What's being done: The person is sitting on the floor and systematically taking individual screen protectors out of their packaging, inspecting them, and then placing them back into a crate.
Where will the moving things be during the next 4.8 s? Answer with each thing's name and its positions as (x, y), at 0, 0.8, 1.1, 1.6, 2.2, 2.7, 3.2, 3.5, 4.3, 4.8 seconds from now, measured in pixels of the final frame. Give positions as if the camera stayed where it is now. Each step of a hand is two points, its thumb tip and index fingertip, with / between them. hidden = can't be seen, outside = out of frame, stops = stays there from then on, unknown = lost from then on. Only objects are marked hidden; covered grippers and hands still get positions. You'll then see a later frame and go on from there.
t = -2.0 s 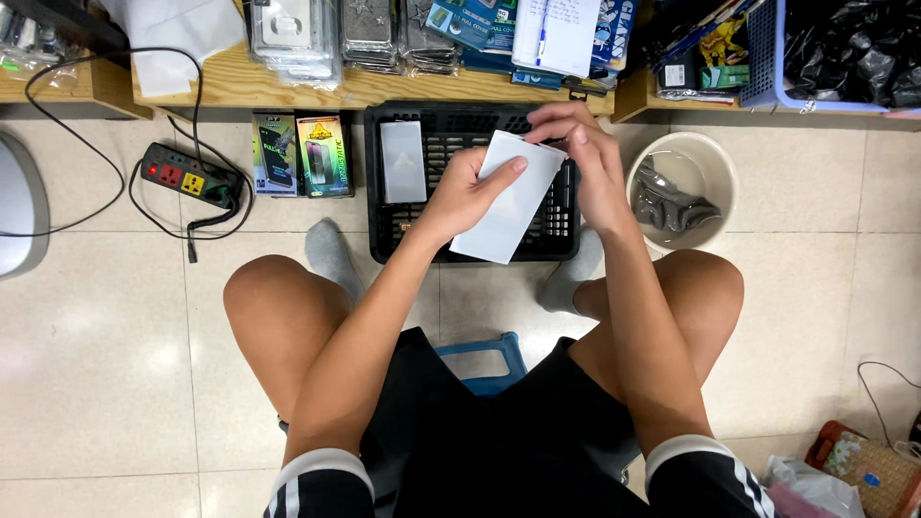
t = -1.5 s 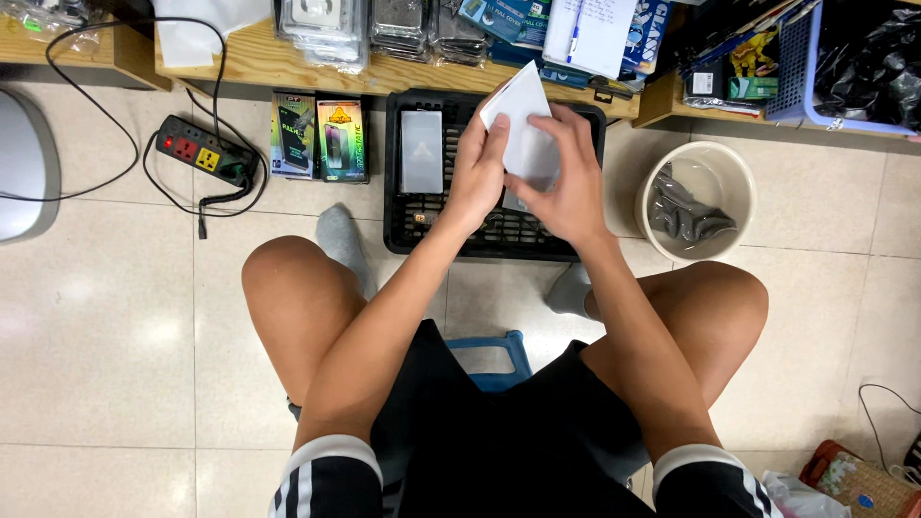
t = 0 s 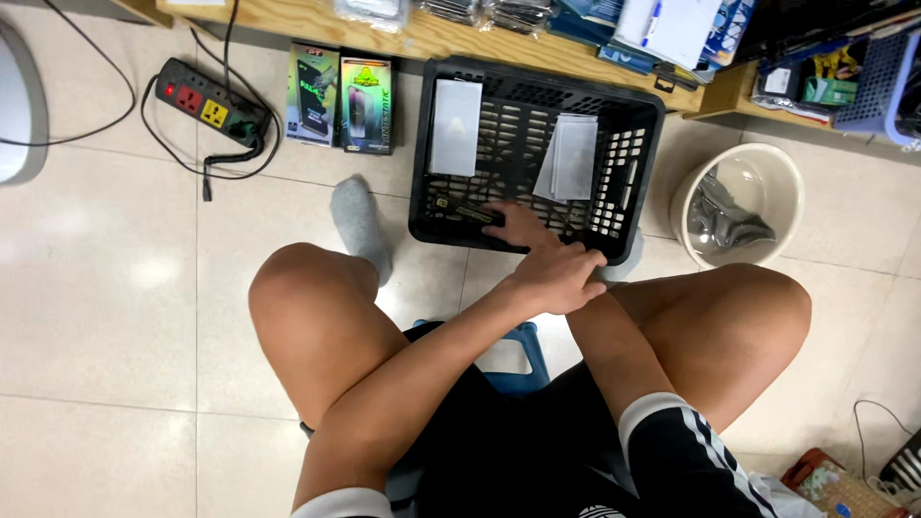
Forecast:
white paper sleeve: (455, 128) (457, 127) (460, 129) (553, 74) (593, 162) (671, 181) (660, 215) (659, 245) (629, 83) (633, 85)
black screen protector with gold logo: hidden hidden hidden hidden hidden (688, 146) (736, 146) (788, 147) (648, 153) (647, 154)
left hand: (600, 283)/(599, 262) (604, 279)/(606, 252) (642, 256)/(643, 235) (564, 109)/(499, 61) (605, 131)/(569, 97) (635, 209)/(643, 114) (638, 249)/(644, 141) (642, 276)/(659, 163) (589, 114)/(608, 90) (608, 120)/(620, 84)
right hand: (479, 227)/(481, 204) (455, 164)/(475, 159) (475, 159)/(487, 156) (564, 124)/(568, 96) (578, 239)/(583, 199) (722, 150)/(700, 147) (749, 188)/(765, 115) (802, 181)/(801, 102) (705, 145)/(638, 135) (706, 147)/(633, 142)

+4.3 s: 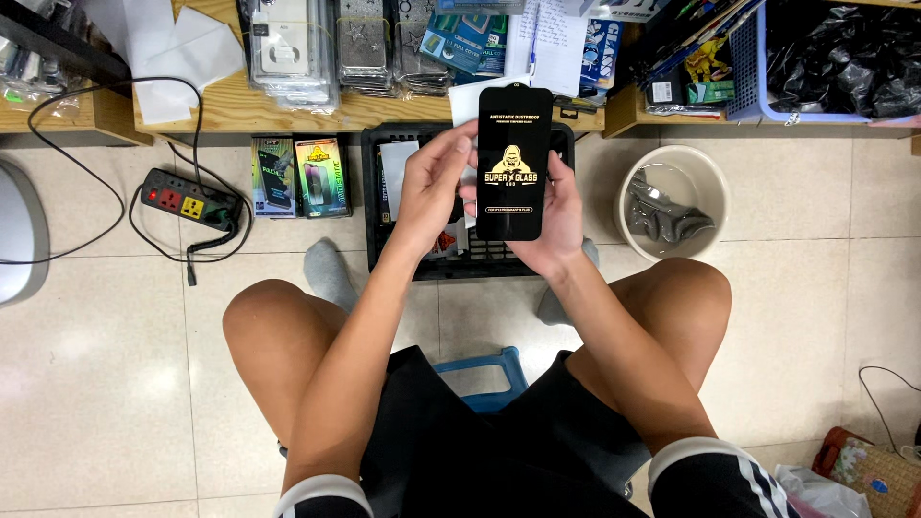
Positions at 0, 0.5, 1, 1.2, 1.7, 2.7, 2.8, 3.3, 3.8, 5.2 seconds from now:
white paper sleeve: (466, 112) (460, 112) (459, 110) (460, 109) (463, 111) (457, 140) (447, 145) (428, 139) (438, 145) (454, 173)
black screen protector with gold logo: (512, 163) (505, 163) (505, 163) (507, 164) (510, 165) (485, 153) (480, 155) (475, 162) (481, 169) (496, 148)
left hand: (460, 142)/(473, 122) (469, 143)/(472, 116) (465, 147)/(469, 122) (465, 150)/(471, 124) (469, 154)/(478, 130) (462, 143)/(474, 119) (451, 139)/(470, 129) (452, 129)/(458, 142) (461, 137)/(470, 137) (478, 150)/(474, 161)
right hand: (549, 148)/(496, 150) (544, 148)/(488, 155) (544, 151)/(491, 156) (543, 153)/(491, 155) (551, 155)/(493, 155) (472, 186)/(504, 137) (486, 182)/(500, 137) (493, 192)/(500, 145) (486, 255)/(512, 118) (486, 195)/(513, 134)

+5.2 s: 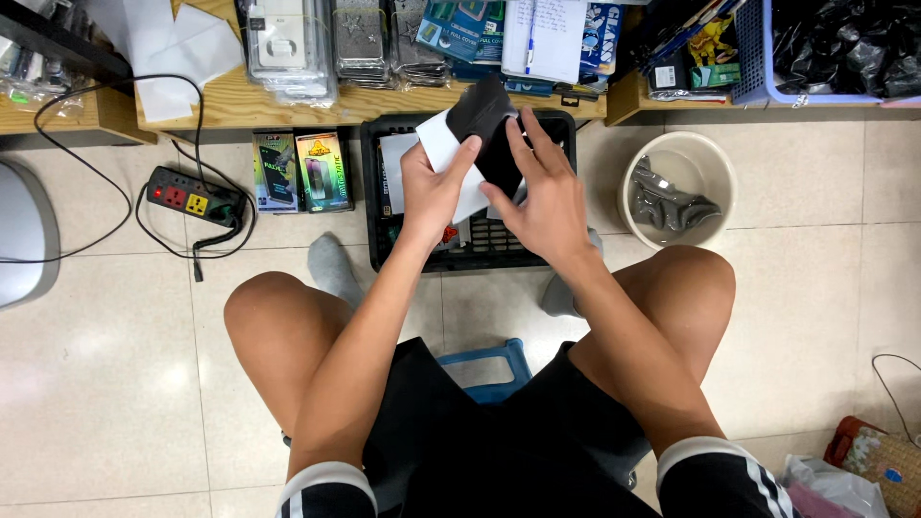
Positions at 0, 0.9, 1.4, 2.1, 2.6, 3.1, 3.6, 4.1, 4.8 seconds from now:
white paper sleeve: (452, 163) (491, 205) (495, 227) (500, 230) (483, 212) (477, 148) (504, 191) (513, 177) (512, 175)
black screen protector with gold logo: (494, 137) (582, 96) (563, 101) (562, 135) hidden hidden hidden hidden hidden
left hand: (476, 139)/(472, 150) (518, 192)/(514, 197) (526, 196)/(515, 206) (527, 198)/(514, 217) (502, 169)/(506, 179) (471, 143)/(460, 115) (553, 354)/(586, 346) (568, 330)/(603, 310) (483, 229)/(482, 205)
right hand: (485, 185)/(511, 121) (628, 103)/(546, 82) (604, 115)/(533, 83) (661, 106)/(621, 50) (536, 154)/(494, 159) (481, 191)/(494, 138) (493, 208)/(523, 197) (500, 191)/(531, 183) (404, 194)/(426, 188)

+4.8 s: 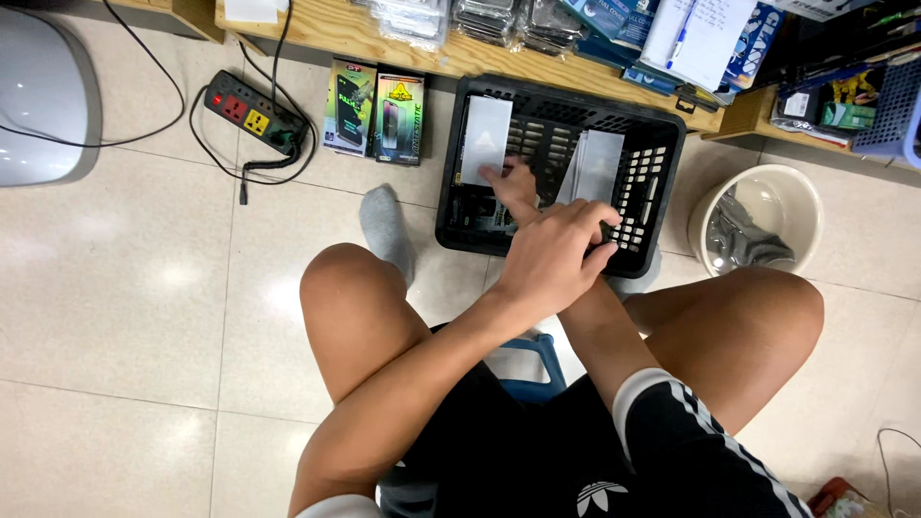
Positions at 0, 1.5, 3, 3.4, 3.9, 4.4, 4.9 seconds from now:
white paper sleeve: (485, 141) (660, 172) (634, 169) (637, 138) (625, 136) (639, 137) (633, 129)
black screen protector with gold logo: hidden (648, 142) (711, 159) (655, 171) (644, 166) (654, 170) (653, 167)
left hand: (608, 243)/(615, 218) (648, 199)/(627, 112) (614, 141)/(606, 138) (624, 138)/(616, 168) (616, 146)/(601, 177) (618, 145)/(611, 176) (613, 136)/(607, 164)
right hand: (480, 167)/(500, 164) (671, 194)/(667, 175) (774, 160)/(685, 137) (705, 173)/(650, 163) (692, 168)/(642, 159) (698, 166)/(651, 160) (702, 165)/(651, 162)

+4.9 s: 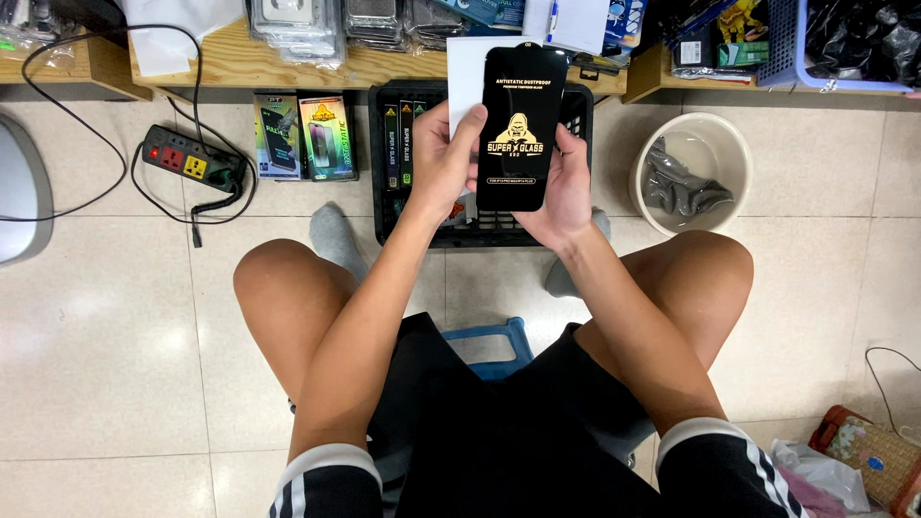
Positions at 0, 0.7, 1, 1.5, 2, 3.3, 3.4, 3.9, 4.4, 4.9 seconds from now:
white paper sleeve: (465, 92) (471, 95) (483, 91) (462, 103) (465, 113) (458, 126) (453, 136) (500, 146) (612, 181) hidden
black screen protector with gold logo: (518, 128) (523, 131) (552, 103) (505, 111) (512, 114) (521, 130) (520, 131) (591, 94) (652, 82) (603, 93)
left hand: (479, 106)/(481, 134) (482, 111)/(485, 136) (452, 92)/(485, 86) (487, 105)/(508, 92) (493, 105)/(512, 92) (501, 121)/(516, 96) (501, 125)/(510, 93) (487, 111)/(492, 134) (531, 168)/(516, 186) (549, 191)/(546, 204)
right hand: (557, 117)/(508, 123) (561, 128)/(505, 121) (571, 128)/(553, 93) (547, 133)/(538, 95) (554, 134)/(553, 105) (546, 136)/(565, 100) (519, 150)/(559, 95) (592, 123)/(603, 80) (712, 89)/(637, 33) (649, 100)/(579, 61)

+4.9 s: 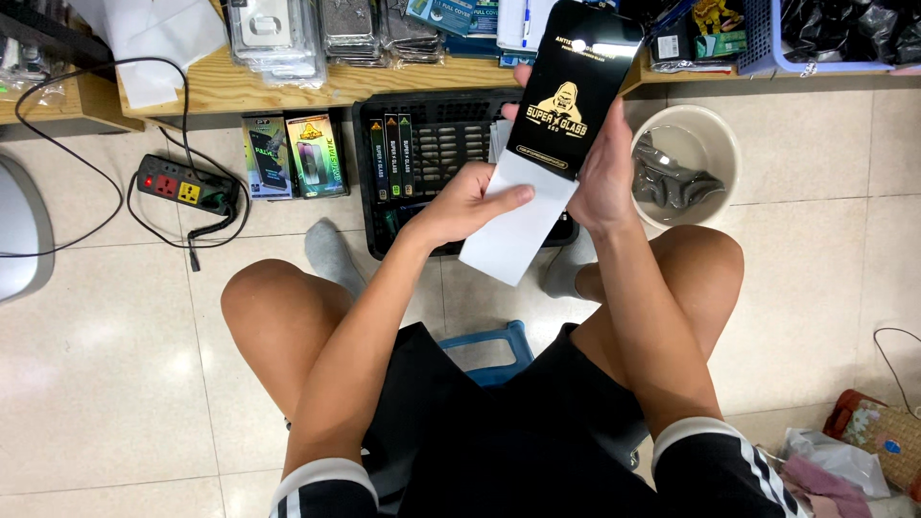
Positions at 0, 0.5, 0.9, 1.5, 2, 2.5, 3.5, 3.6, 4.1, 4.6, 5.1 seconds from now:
white paper sleeve: hidden (451, 228) (467, 162) (446, 123) (491, 162) (499, 128) hidden hidden hidden hidden hidden
black screen protector with gold logo: (571, 95) (549, 134) hidden hidden hidden hidden hidden hidden hidden hidden hidden
left hand: (528, 194)/(528, 207) (523, 184)/(524, 196) (474, 128)/(475, 110) (460, 128)/(437, 97) (458, 127)/(441, 104) (455, 121)/(443, 104) (509, 180)/(466, 96) (507, 178)/(460, 99) (509, 170)/(465, 105) (511, 179)/(471, 95) (497, 196)/(485, 102)
right hand: (615, 99)/(547, 66) (632, 103)/(560, 96) (522, 145)/(538, 87) (464, 171)/(498, 117) (498, 198)/(528, 182) (462, 216)/(464, 210) (491, 172)/(492, 134) (495, 176)/(489, 134) (471, 202)/(480, 148) (468, 194)/(485, 173) (469, 193)/(468, 175)

